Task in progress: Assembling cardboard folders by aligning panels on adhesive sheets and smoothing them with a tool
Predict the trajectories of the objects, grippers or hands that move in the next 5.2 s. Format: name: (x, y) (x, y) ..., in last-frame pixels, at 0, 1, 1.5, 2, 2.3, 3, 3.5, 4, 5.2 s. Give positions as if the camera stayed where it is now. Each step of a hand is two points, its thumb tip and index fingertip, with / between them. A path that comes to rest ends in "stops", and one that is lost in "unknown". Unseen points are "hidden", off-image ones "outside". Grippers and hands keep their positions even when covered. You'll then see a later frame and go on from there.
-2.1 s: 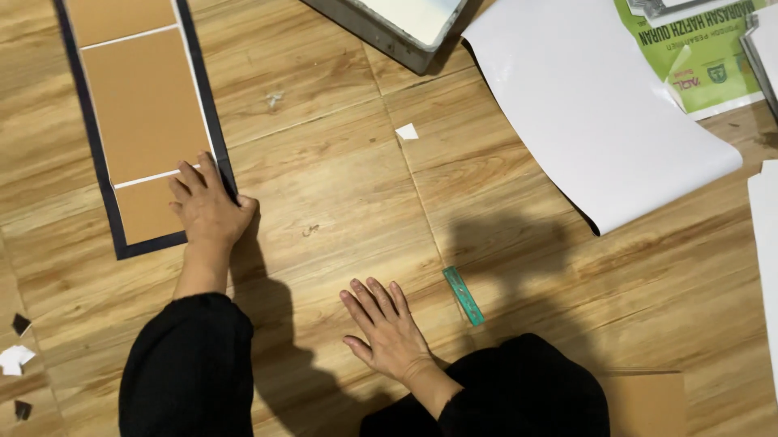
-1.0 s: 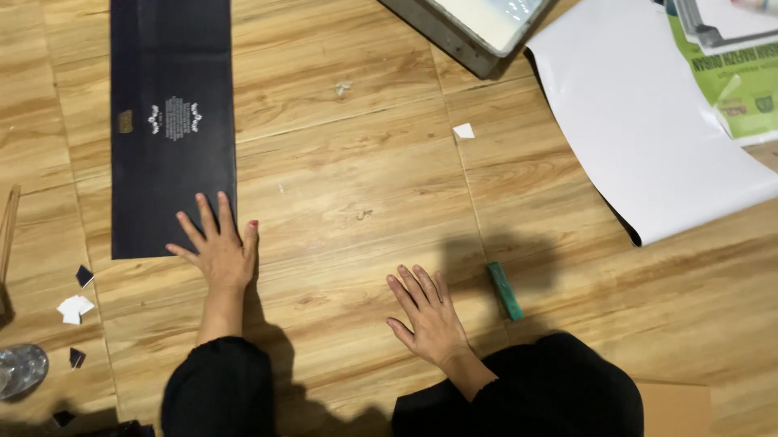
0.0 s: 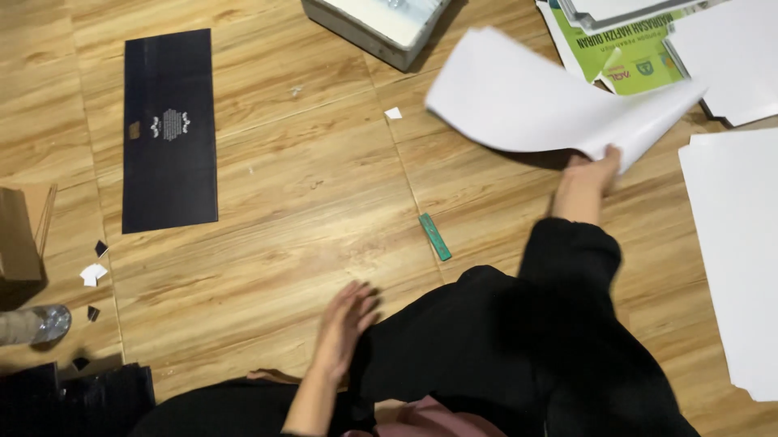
glossy white adhesive sheet: (547, 103) (285, 112) (323, 219) (322, 218) (318, 210) (333, 233) (330, 232) (334, 236) (330, 246)
green smoothing tool: (435, 237) (435, 237) (435, 239) (563, 251) stops
left hand: (354, 295)/(358, 281) (169, 262)/(120, 267) (241, 313)/(239, 314) (211, 286)/(224, 292) (224, 275)/(221, 269) (245, 306)/(217, 276) (237, 312)/(211, 280) (216, 280)/(216, 277) (363, 364)/(381, 321)
right hand: (607, 144)/(609, 145) (358, 138)/(398, 93) (436, 254)/(442, 229) (466, 206)/(472, 232) (438, 196)/(430, 209) (456, 211)/(467, 205) (441, 206)/(438, 181) (430, 203)/(434, 182) (464, 278)/(463, 266)

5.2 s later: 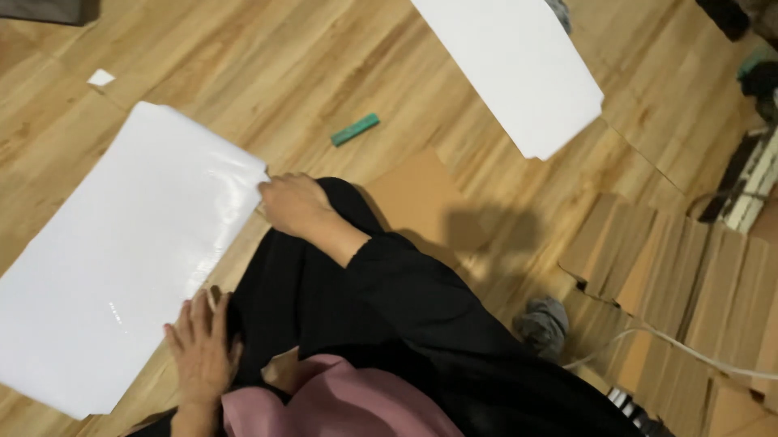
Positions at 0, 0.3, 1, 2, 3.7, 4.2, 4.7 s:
glossy white adhesive sheet: (115, 261) (147, 245) stops
large square cardboard panel: hidden hidden hidden hidden hidden outside (104, 246)
left hand: (241, 345)/(225, 296) (240, 335)/(207, 301) (237, 336)/(202, 302) (180, 343)/(136, 341) (23, 319)/(118, 285) outside (90, 307)/(75, 299)
right hand: (269, 204)/(265, 195) (401, 179)/(414, 128) (748, 232)/outside (195, 221)/(203, 164) unknown

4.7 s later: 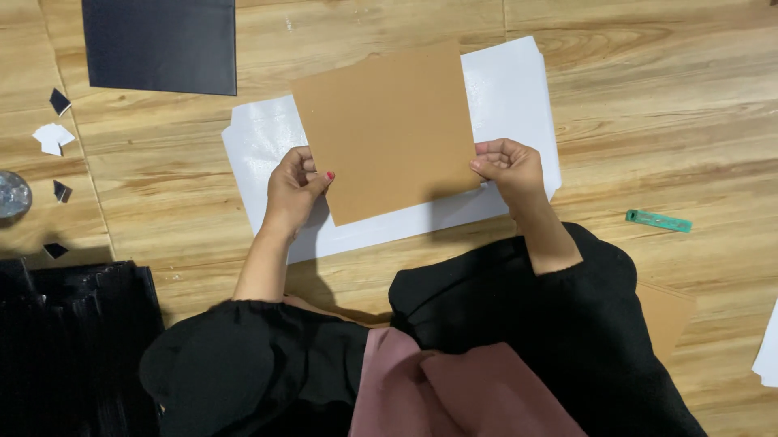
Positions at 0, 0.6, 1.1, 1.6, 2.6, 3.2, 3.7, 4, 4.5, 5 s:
large square cardboard panel: (385, 132) (390, 142) (391, 151) (387, 151) (401, 155) stops
left hand: (334, 173)/(329, 156) (317, 173)/(323, 159) (320, 190)/(318, 163) (320, 191)/(313, 167) (329, 193)/(322, 170) (330, 191)/(325, 168) (331, 194)/(326, 171) (331, 195)/(325, 172) stops
right hand: (470, 162)/(478, 150) (472, 174)/(477, 165) (471, 177)/(476, 164) (469, 180)/(471, 167) (478, 182)/(480, 171) stops

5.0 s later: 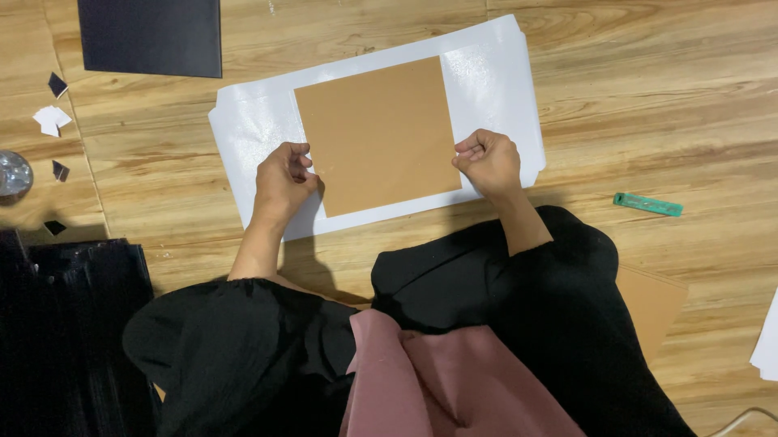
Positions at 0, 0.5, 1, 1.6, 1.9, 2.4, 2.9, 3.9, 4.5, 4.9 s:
narrow cardboard panel: hidden hidden hidden hidden hidden hidden outside outside (267, 144) (275, 157)
left hand: (313, 180)/(306, 151) (319, 180)/(307, 151) (318, 179)/(306, 152) (317, 178)/(318, 156) (313, 181)/(319, 154) (309, 194)/(289, 168) outside outside (253, 176)/(236, 165) (260, 187)/(234, 169)
right hand: (458, 163)/(458, 152) (461, 163)/(457, 151) (460, 162)/(457, 151) (485, 155)/(479, 142) (634, 280)/(688, 287) (651, 305)/(695, 303) (251, 421)/(245, 415) (239, 361)/(228, 338) (299, 148)/(304, 137) (310, 161)/(314, 151)

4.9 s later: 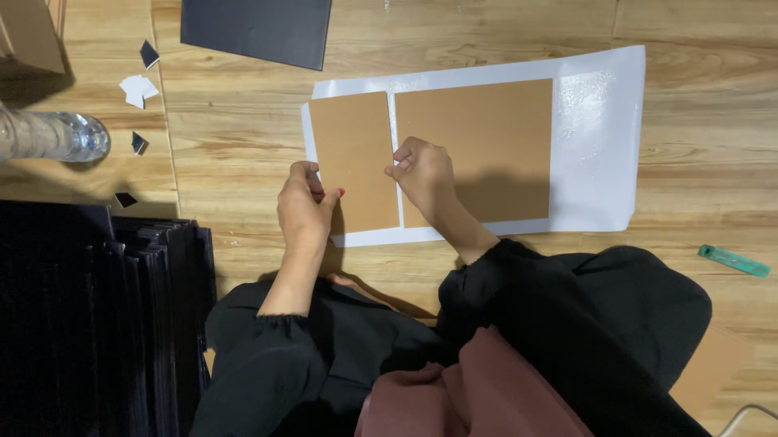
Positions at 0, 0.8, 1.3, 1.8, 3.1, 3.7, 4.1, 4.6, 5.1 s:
narrow cardboard panel: hidden hidden hidden hidden hidden (243, 390) (350, 288) (551, 96) (530, 131)
left hand: (340, 193)/(317, 172) (345, 197)/(322, 174) (346, 198)/(324, 175) (346, 197)/(324, 175) (225, 264)/(202, 247) (276, 415)/(228, 399) unknown
right hand: (391, 171)/(396, 162) (396, 175)/(399, 166) (397, 176)/(400, 168) (397, 177)/(399, 170) (400, 164)/(397, 158) (460, 201)/(458, 204) (496, 209)/(495, 198) (660, 143)/(636, 153) (618, 133)/(630, 127)

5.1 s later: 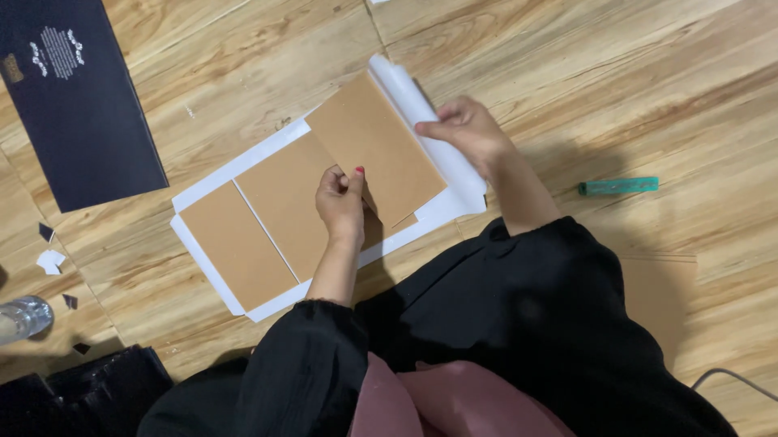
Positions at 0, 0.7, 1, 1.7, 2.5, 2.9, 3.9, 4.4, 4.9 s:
narrow cardboard panel: (376, 148) (420, 136) (424, 138) (420, 137) (418, 136) (419, 136) (420, 138) (420, 145) (427, 158)
left hand: (357, 173)/(350, 173) (402, 156)/(382, 151) (402, 167)/(365, 126) (407, 180)/(369, 126) (406, 181)/(370, 124) (405, 178)/(370, 123) (408, 181)/(370, 125) (245, 249)/(193, 261) (229, 245)/(174, 244)
right hand: (418, 130)/(441, 113) (440, 125)/(458, 111) (446, 127)/(461, 111) (440, 127)/(456, 113) (439, 127)/(455, 111) (439, 127)/(454, 112) (441, 128)/(456, 114) (441, 116)/(478, 86) (441, 142)/(468, 101)

